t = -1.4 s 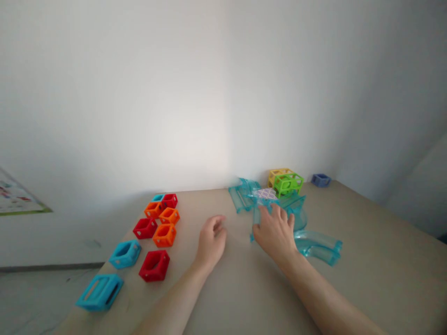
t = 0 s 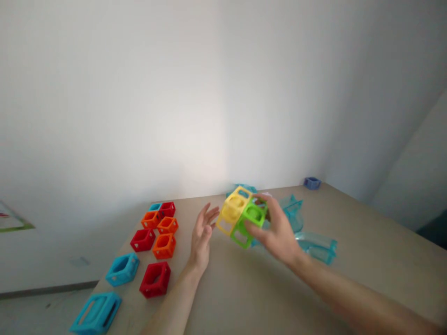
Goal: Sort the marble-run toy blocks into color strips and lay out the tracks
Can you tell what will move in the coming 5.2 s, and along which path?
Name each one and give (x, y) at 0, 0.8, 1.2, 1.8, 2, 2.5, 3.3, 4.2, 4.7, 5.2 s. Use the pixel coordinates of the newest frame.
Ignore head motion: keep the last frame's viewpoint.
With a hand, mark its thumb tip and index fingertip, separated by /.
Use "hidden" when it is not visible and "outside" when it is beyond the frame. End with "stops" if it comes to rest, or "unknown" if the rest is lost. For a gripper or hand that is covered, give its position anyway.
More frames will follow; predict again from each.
yellow cube block: (241, 195) (226, 216) (220, 224) (207, 219) (205, 220) (197, 207) (193, 206) stops
green cube block: (258, 208) (241, 222) (225, 242) (224, 234) (225, 231) (223, 233) (226, 230) (197, 217) stops
yellow cube block: (234, 207) (219, 226) (235, 222) (239, 217) (241, 216) (238, 217) (241, 214) (243, 213) (241, 214) (232, 224)
green cube block: hidden (230, 252) (226, 262) (224, 252) (225, 248) (223, 251) (226, 249) (224, 236) (223, 238) (222, 262)
yellow cube block: hidden (218, 241) hidden hidden hidden hidden hidden (228, 220) (227, 220) (226, 228)
green cube block: (251, 217) (233, 236) (242, 238) (241, 234) (243, 232) (240, 233) (242, 232) (240, 229) (239, 230) (238, 242)
green cube block: hidden hidden (242, 259) (240, 252) (241, 250) (240, 254) (243, 250) (238, 246) (237, 247) (239, 260)
left hand: (207, 223)/(210, 206) (215, 219)/(220, 219) (221, 225)/(224, 222) (201, 215)/(205, 221) (207, 220)/(202, 218) (200, 213)/(194, 207) (226, 233)/(226, 223) (201, 220)/(193, 209) (222, 229)/(226, 226) (227, 232)/(233, 221)
right hand: (249, 221)/(253, 195) (237, 238)/(239, 212) (229, 254)/(238, 213) (229, 247)/(235, 216) (230, 243)/(237, 215) (228, 246)/(234, 217) (231, 243)/(238, 213) (231, 236)/(240, 213) (232, 238)/(238, 214) (233, 260)/(235, 211)

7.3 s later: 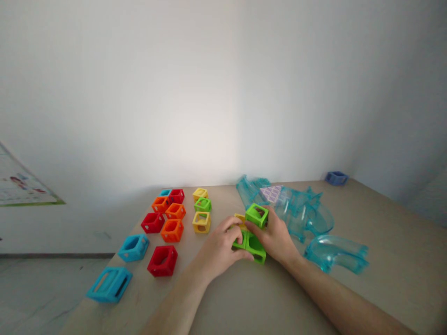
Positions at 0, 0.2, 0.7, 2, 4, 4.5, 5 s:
green cube block: (240, 241) (238, 239) (242, 241) (189, 246) (193, 250) stops
green cube block: (256, 216) (257, 215) (257, 215) (250, 219) (238, 235) (212, 259) (177, 293)
left hand: (254, 258)/(241, 245) (251, 252)/(235, 241) (255, 256)/(236, 244) (222, 229)/(225, 227) (229, 272)/(223, 246) unknown
right hand: (249, 221)/(256, 213) (249, 220)/(256, 212) (250, 218)/(257, 212) (243, 228)/(248, 218) (239, 249)/(239, 236) (236, 261)/(231, 243) (238, 237)/(235, 233)

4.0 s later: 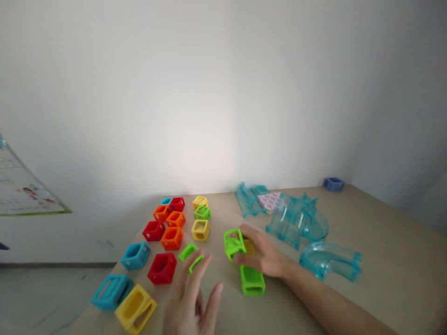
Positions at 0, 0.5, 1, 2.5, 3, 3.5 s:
green cube block: (234, 243) (209, 268) (174, 302) stops
yellow cube block: (249, 248) (243, 254) (244, 244) (189, 186) (191, 194) (191, 194)
green cube block: (253, 279) (253, 279) (253, 279) hidden hidden (222, 225)
right hand: (234, 257)/(235, 244) (231, 269)/(227, 250) (234, 244)/(231, 241) (186, 185)/(188, 180) (181, 186)/(182, 184) (223, 232)/(212, 214)

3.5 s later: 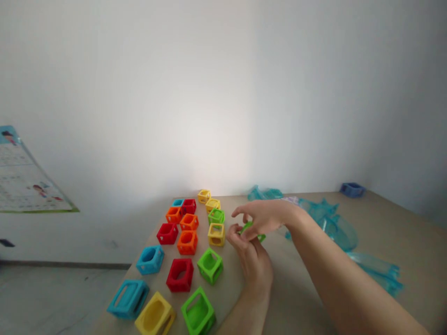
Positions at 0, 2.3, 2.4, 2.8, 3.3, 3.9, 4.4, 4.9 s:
green cube block: (251, 232) outside outside outside hidden hidden hidden hidden
straight clear blue track: hidden hidden hidden (261, 209) (261, 209) (265, 219) (267, 226) (259, 234)
curved clear blue track: hidden hidden hidden hidden hidden (272, 203) (274, 214) (279, 208)
curved clear blue track: hidden hidden hidden hidden hidden (268, 207) (270, 218) (276, 214)
straight clear blue track: (302, 225) (302, 225) (302, 225) (314, 231) (343, 223) stops
straight clear blue track: (318, 231) (318, 231) (318, 231) (334, 239) (362, 228) stops
curved clear blue track: (345, 235) (345, 235) (345, 235) (362, 237) (389, 235) stops
straight clear blue track: hidden hidden hidden (332, 207) (354, 203) stops
wide curved clear blue track: (374, 270) (374, 270) (374, 270) (400, 276) (411, 274) stops
left hand: (247, 233)/(243, 227) (289, 262)/(295, 257) unknown
right hand: (247, 238)/(232, 219) (208, 263)/(207, 260) (255, 229)/(250, 223) (305, 225)/(304, 216) (299, 217)/(292, 205) (275, 234)/(274, 231) (269, 228)/(275, 217) (277, 221)/(284, 219)

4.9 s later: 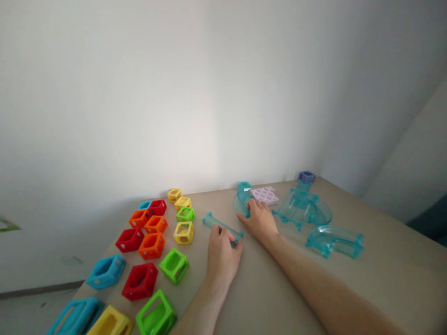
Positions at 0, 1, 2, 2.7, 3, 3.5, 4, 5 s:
straight clear blue track: (222, 226) (212, 196) (211, 192) stops
curved clear blue track: (242, 199) (247, 200) (234, 214) (215, 202) (215, 198) stops
curved clear blue track: (240, 205) (244, 205) (228, 220) (221, 225) (219, 227) (209, 214) (216, 209) (216, 209)
straight clear blue track: hidden (260, 208) (260, 208) (260, 208) (260, 208) (260, 208) (260, 208) (227, 227)
left hand: (235, 241)/(235, 242) (226, 242)/(227, 223) (231, 223)/(231, 218) (226, 219)/(232, 226) (214, 219)/(223, 221) (215, 220)/(219, 219) (223, 225)/(222, 220) (235, 230)/(241, 231)
right hand: (242, 211)/(248, 208) (216, 202)/(216, 200) (236, 224)/(228, 216) (224, 211)/(215, 211) (229, 202)/(221, 199) (220, 227)/(214, 216) (234, 210)/(228, 200) (245, 229)/(238, 227)

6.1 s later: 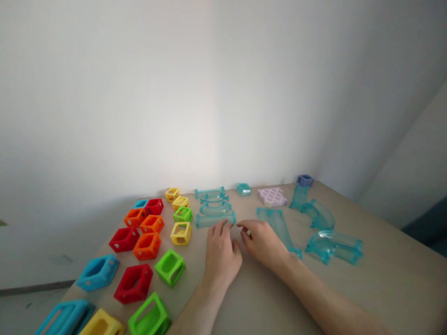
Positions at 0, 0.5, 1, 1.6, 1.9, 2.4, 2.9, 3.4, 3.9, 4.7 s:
straight clear blue track: (268, 225) (259, 240) (245, 247) (242, 247) (223, 235) (212, 230) (206, 229) stops
straight clear blue track: (281, 231) (275, 230) (277, 227) (255, 221) (257, 220) (256, 218) (240, 219) (228, 247) (207, 243) (209, 239)
left hand: (232, 240)/(234, 224) (257, 264)/(260, 241) (266, 280)/(268, 297) (249, 254)/(248, 241) (227, 240)/(227, 229) (224, 239)/(225, 223) (232, 236)/(239, 228) outside outside (249, 267)/(258, 266)
right hand: (247, 228)/(237, 224) (257, 227)/(259, 228) (245, 249)/(243, 245) (262, 227)/(252, 211) (263, 227)/(256, 213) (260, 226)/(259, 216) (241, 226)/(239, 208) (237, 261)/(222, 243) (215, 254)/(210, 243) (307, 208)/(309, 208)

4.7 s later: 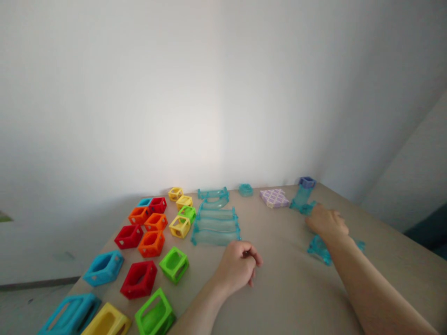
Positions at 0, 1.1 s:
curved clear blue track: (313, 213) (244, 242)
left hand: (252, 266)/(261, 266) (249, 233)/(250, 245)
right hand: (309, 209)/(310, 209) (258, 209)/(255, 204)

